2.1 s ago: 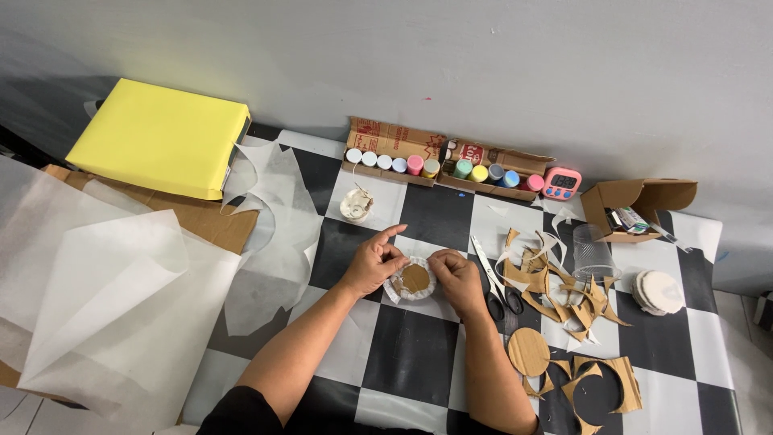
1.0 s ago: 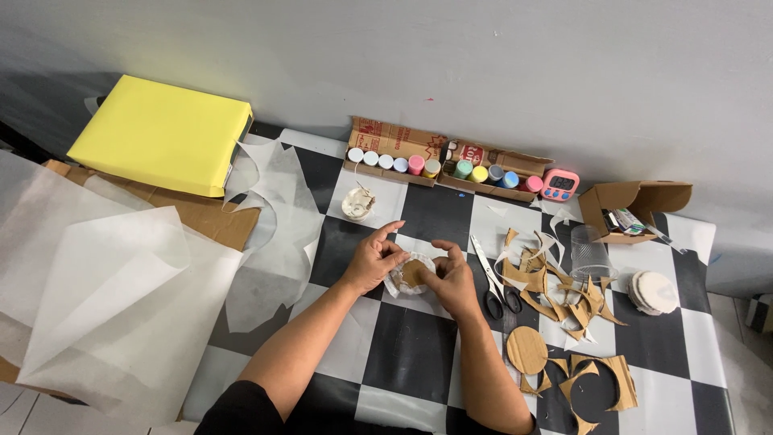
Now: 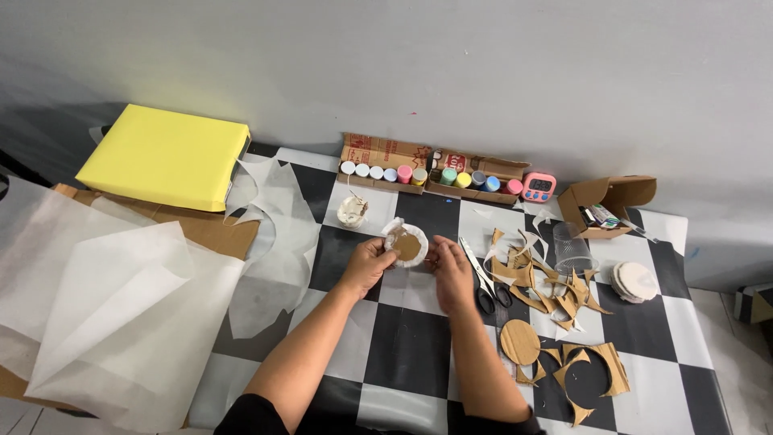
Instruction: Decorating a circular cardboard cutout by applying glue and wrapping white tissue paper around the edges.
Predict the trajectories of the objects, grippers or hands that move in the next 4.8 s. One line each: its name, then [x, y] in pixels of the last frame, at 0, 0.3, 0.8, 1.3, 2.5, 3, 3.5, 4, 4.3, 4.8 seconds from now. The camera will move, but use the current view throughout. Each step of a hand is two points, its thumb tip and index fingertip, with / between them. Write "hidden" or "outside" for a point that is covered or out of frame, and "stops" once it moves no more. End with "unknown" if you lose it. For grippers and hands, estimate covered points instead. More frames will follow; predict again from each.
cardboard disc wrapped in white tissue: [407, 247] [414, 250] [423, 211] [424, 209] [426, 213] [426, 218] stops
left hand: [401, 255]/[402, 249] [405, 253]/[406, 248] [418, 223]/[419, 220] [416, 217]/[420, 216] [419, 215]/[423, 212] [414, 223]/[418, 220] [408, 216]/[412, 208] stops
right hand: [444, 246]/[438, 237] [428, 245]/[425, 244] [442, 219]/[440, 220] [440, 217]/[453, 205] [455, 214]/[444, 213] [442, 215]/[441, 216] [452, 215]/[440, 214] [442, 215]/[436, 221] [437, 216]/[436, 220] [436, 217]/[435, 219]

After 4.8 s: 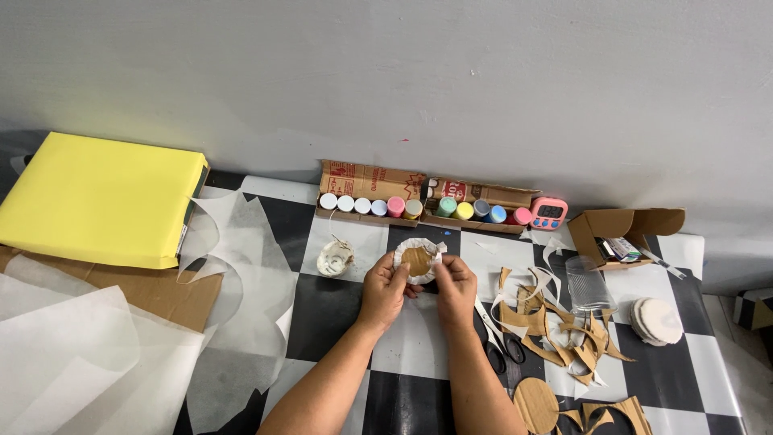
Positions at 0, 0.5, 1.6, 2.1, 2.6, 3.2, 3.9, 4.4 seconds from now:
right hand: [435, 261]/[433, 264] [459, 255]/[447, 265] [438, 258]/[437, 266] [436, 262]/[430, 265] [448, 260]/[429, 267] [435, 268]/[434, 268] [436, 269]/[435, 271] [449, 263]/[442, 267]

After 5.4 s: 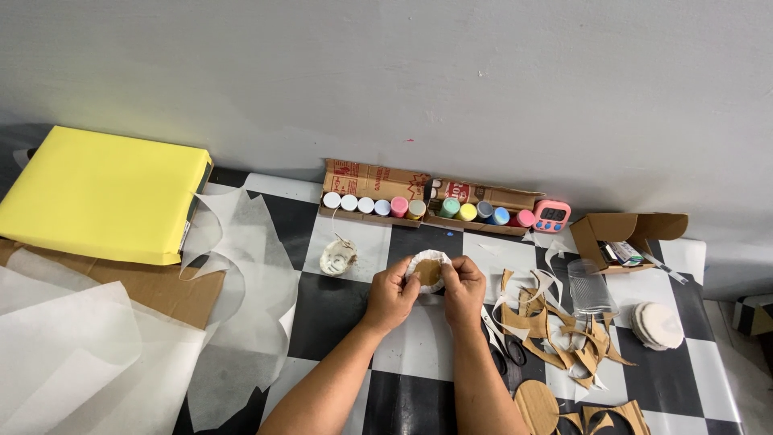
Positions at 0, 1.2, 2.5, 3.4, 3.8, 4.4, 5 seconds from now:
cardboard disc wrapped in white tissue: [428, 272] [419, 268] [417, 274] [417, 275] [437, 253] [431, 250] [424, 247]
left hand: [416, 275]/[420, 259] [412, 265]/[418, 255] [411, 270]/[414, 256] [411, 270]/[418, 256] [398, 259]/[399, 239] [420, 269]/[423, 271] [407, 262]/[394, 260]
right hand: [446, 265]/[444, 269] [442, 263]/[438, 265] [439, 261]/[440, 258] [437, 272]/[443, 252] [453, 262]/[464, 261] [442, 264]/[452, 264] [432, 270]/[440, 267]

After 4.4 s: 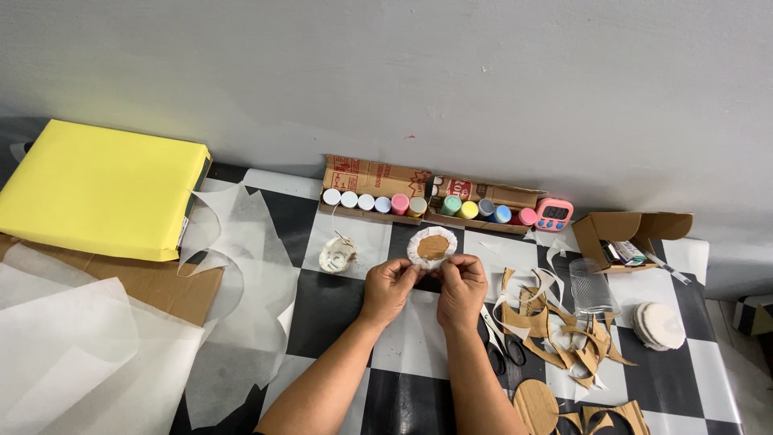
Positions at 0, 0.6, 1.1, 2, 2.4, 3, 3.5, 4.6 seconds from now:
cardboard disc wrapped in white tissue: [432, 248] [426, 245] [429, 243] [421, 245] [424, 246] [422, 247] [423, 248] [439, 280]
left hand: [422, 267]/[425, 269] [408, 260]/[396, 258] [409, 258]/[412, 256] [415, 261]/[404, 246] [417, 265]/[409, 251] [415, 265]/[401, 238] [417, 265]/[402, 237] [422, 280]/[423, 262]

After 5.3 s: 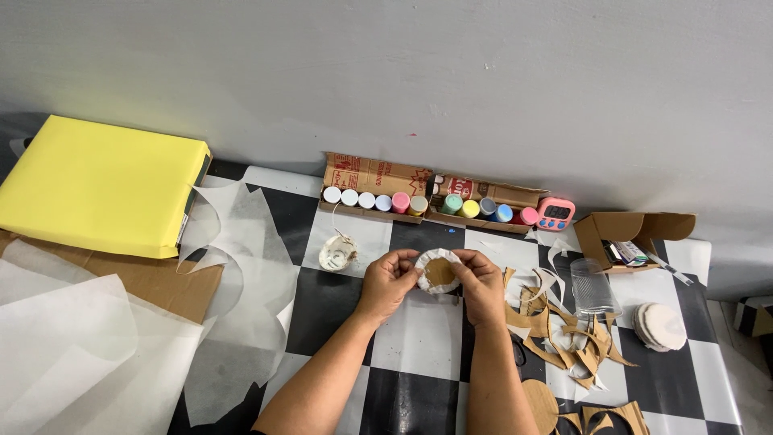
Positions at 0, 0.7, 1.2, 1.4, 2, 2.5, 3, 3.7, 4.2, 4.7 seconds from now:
cardboard disc wrapped in white tissue: [438, 272] [437, 266] [431, 267] [434, 265] [434, 266] [432, 272] [445, 271] [422, 268] [427, 279] [428, 277]
left hand: [421, 271]/[419, 254] [412, 260]/[409, 244] [410, 264]/[402, 241] [413, 265]/[407, 242] [412, 259]/[414, 256] [412, 266]/[394, 231] [419, 267]/[414, 239] [409, 261]/[404, 240] [409, 261]/[407, 244] [409, 261]/[401, 236]

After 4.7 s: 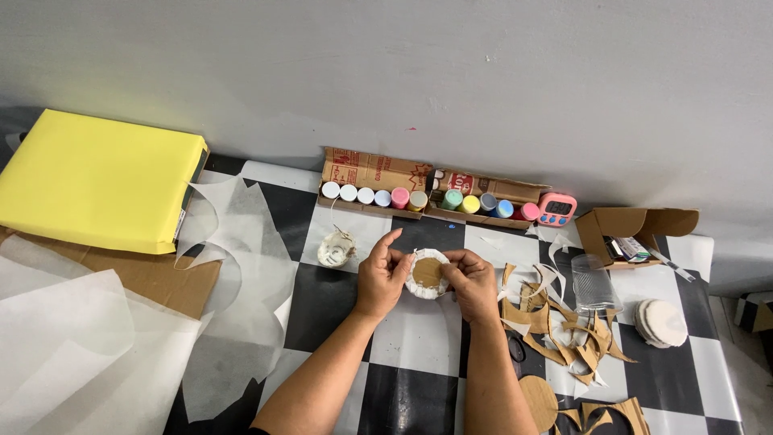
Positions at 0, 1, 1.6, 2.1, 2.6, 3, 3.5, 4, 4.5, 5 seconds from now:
cardboard disc wrapped in white tissue: [428, 273] [426, 275] [427, 282] [426, 279] [428, 275] [428, 276] [426, 272] [422, 282] [434, 301] [439, 314]
left hand: [408, 257]/[401, 232] [405, 256]/[403, 230] [414, 260]/[409, 239] [399, 249]/[401, 230] [407, 260]/[404, 237] [412, 266]/[406, 236] [410, 262]/[406, 238] [412, 265]/[417, 250] [386, 294]/[389, 282] [387, 322]/[385, 302]
right hand: [443, 267]/[440, 256] [433, 262]/[433, 256] [429, 267]/[429, 260] [431, 265]/[430, 258] [435, 262]/[435, 255] [444, 260]/[440, 249] [447, 257]/[437, 252] [436, 271]/[434, 261] [450, 311]/[441, 309] [435, 332]/[432, 331]

